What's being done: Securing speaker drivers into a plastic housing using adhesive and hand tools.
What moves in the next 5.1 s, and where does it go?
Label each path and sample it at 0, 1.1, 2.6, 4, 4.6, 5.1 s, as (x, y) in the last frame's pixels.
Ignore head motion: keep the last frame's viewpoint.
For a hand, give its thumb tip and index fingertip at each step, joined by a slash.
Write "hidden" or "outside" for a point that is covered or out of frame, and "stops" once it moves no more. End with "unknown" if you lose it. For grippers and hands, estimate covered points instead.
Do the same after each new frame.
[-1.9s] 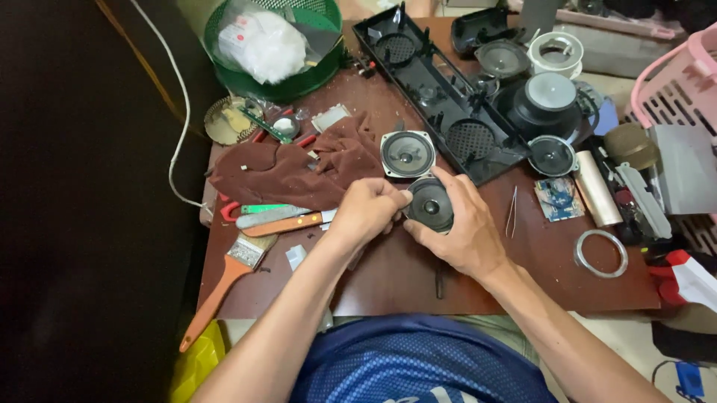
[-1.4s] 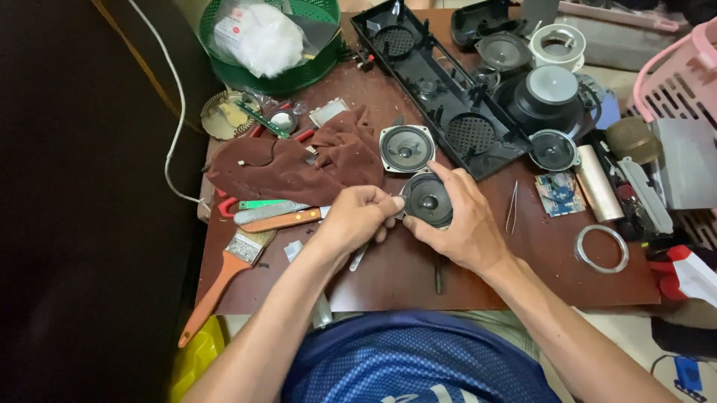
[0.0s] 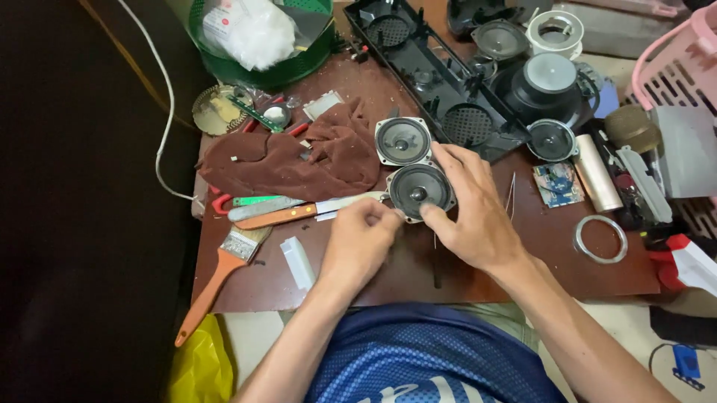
square-framed speaker driver with black cone: (419, 193) (425, 197) (437, 193) stops
knife with wooden handle: (310, 209) (310, 209) (291, 203) (291, 187) (359, 175) (326, 164)
left hand: (396, 220)/(397, 226) (394, 185)/(392, 195) (357, 192)/(360, 193) (381, 169)/(372, 175) (410, 210)/(401, 206) (398, 176)/(404, 175)
right hand: (426, 212)/(431, 143) (410, 226)/(428, 158) (411, 214)/(449, 158) (410, 215)/(451, 157) (438, 197)/(440, 206) (418, 204)/(441, 173)

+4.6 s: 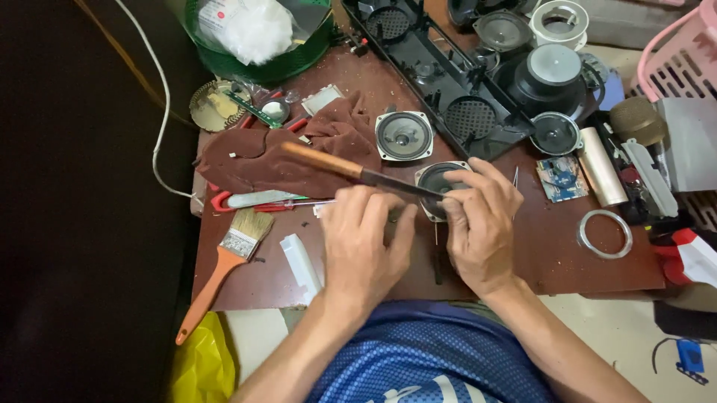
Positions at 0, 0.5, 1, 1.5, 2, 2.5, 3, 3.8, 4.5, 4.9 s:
knife with wooden handle: (361, 174) (327, 162) (320, 161) (323, 153) (328, 155) (327, 163) (328, 153) (333, 155) (345, 176) (356, 206)
left hand: (414, 209)/(404, 205) (401, 174)/(407, 173) (402, 178)/(397, 169) (399, 171)/(397, 165) (404, 172)/(401, 170) (402, 176)/(399, 175) (402, 164)/(400, 162) (404, 168)/(401, 168) (410, 168)/(411, 169) (417, 176)/(417, 175)
right hand: (442, 196)/(444, 205) (421, 202)/(445, 170) (411, 210)/(455, 159) (415, 211)/(455, 155) (425, 215)/(448, 157) (426, 214)/(446, 159) (424, 211)/(447, 162) (423, 211)/(445, 162) (416, 214)/(445, 164) (428, 215)/(442, 164)

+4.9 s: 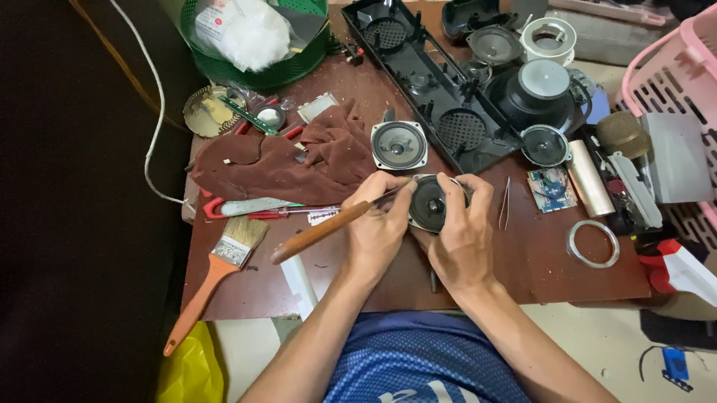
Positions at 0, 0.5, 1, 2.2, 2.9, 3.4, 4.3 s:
knife with wooden handle: (352, 214) (359, 220) (359, 219) (368, 209) stops
right hand: (423, 224)/(438, 174) (449, 228)/(437, 171) (447, 225)/(437, 171) (446, 221)/(439, 173) (450, 220)/(439, 172) stops

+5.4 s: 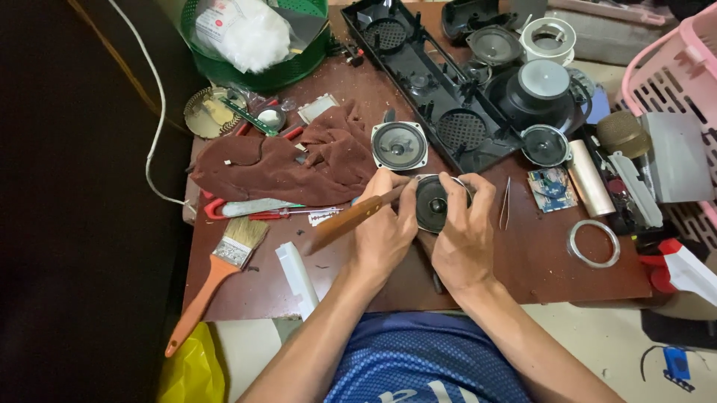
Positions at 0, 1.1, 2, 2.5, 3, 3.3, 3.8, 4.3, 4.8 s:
square-framed speaker driver with black cone: (435, 204) (448, 193) stops
knife with wooden handle: (364, 209) (331, 168) (333, 173) (334, 177) (332, 175) (315, 169) (305, 172) stops
left hand: (417, 181)/(413, 185) (406, 176)/(411, 171) (412, 187)/(416, 184) (411, 188)/(414, 187) (412, 189)/(415, 188) (397, 176)/(398, 173) (380, 149)/(381, 156) (381, 197)/(372, 217) (333, 223)/(296, 221)
right hand: (452, 222)/(443, 172) (439, 220)/(426, 178) (429, 207)/(447, 175) (431, 207)/(448, 173) (430, 204)/(449, 172) (422, 205)/(453, 171) (431, 201)/(459, 178) (446, 194)/(460, 200) (442, 196)/(459, 191)

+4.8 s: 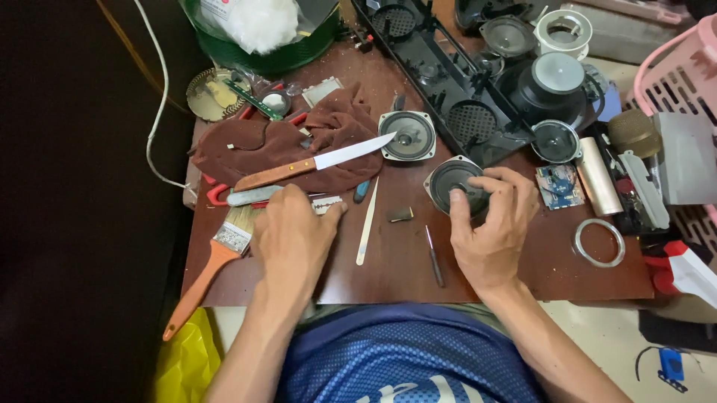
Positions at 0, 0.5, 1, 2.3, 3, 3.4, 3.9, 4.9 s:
flat silver pointed tweezers: (367, 221) (367, 221) (367, 221) (377, 276) (316, 185) (301, 189) (341, 188) (331, 184)
double-edge razor blade: (327, 205) (333, 204) hidden (339, 205) (340, 207) (392, 216) (399, 206) hidden
left hand: (340, 213)/(303, 209) (339, 216)/(323, 203) (344, 205)/(334, 209) (362, 239)/(361, 242) (326, 185)/(328, 192) (315, 190)/(310, 203) (351, 189)/(353, 191) (329, 174)/(336, 187)
right hand: (453, 189)/(471, 184) (454, 187)/(469, 182) (397, 218)/(397, 215) (396, 263)/(383, 253) (343, 221)/(345, 200) (387, 250)/(394, 217) (386, 242)/(400, 206) (399, 214)/(402, 213)

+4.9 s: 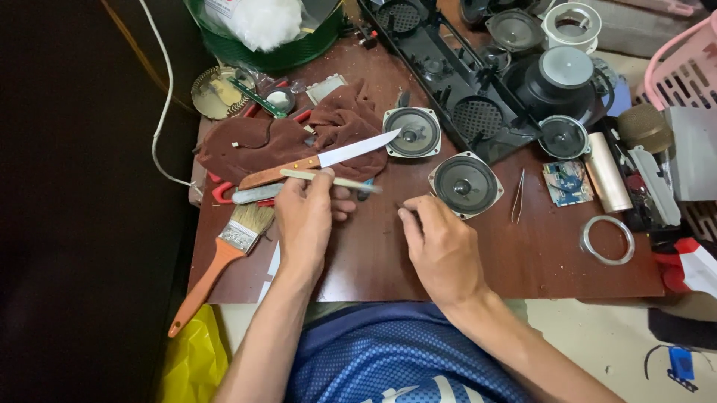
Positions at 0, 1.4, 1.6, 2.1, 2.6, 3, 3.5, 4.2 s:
square-framed speaker driver with black cone: (466, 185) (466, 185) (464, 184) (458, 182) (456, 182) stops
flat silver pointed tweezers: (330, 180) hidden (314, 203) stops
double-edge razor blade: hidden (364, 158) (388, 158) (415, 174) hidden hidden hidden hidden
left hand: (329, 170)/(337, 183) (364, 171)/(368, 155) (389, 171)/(391, 151) (414, 183)/(419, 185) (413, 184)/(418, 183) (414, 186)/(416, 186) (417, 188)/(415, 191) (414, 190)/(413, 193)
right hand: (400, 210)/(403, 209) (449, 197)/(509, 163) (425, 208)/(496, 165) (444, 210)/(480, 148) (449, 209)/(471, 148) (447, 209)/(465, 144) stops

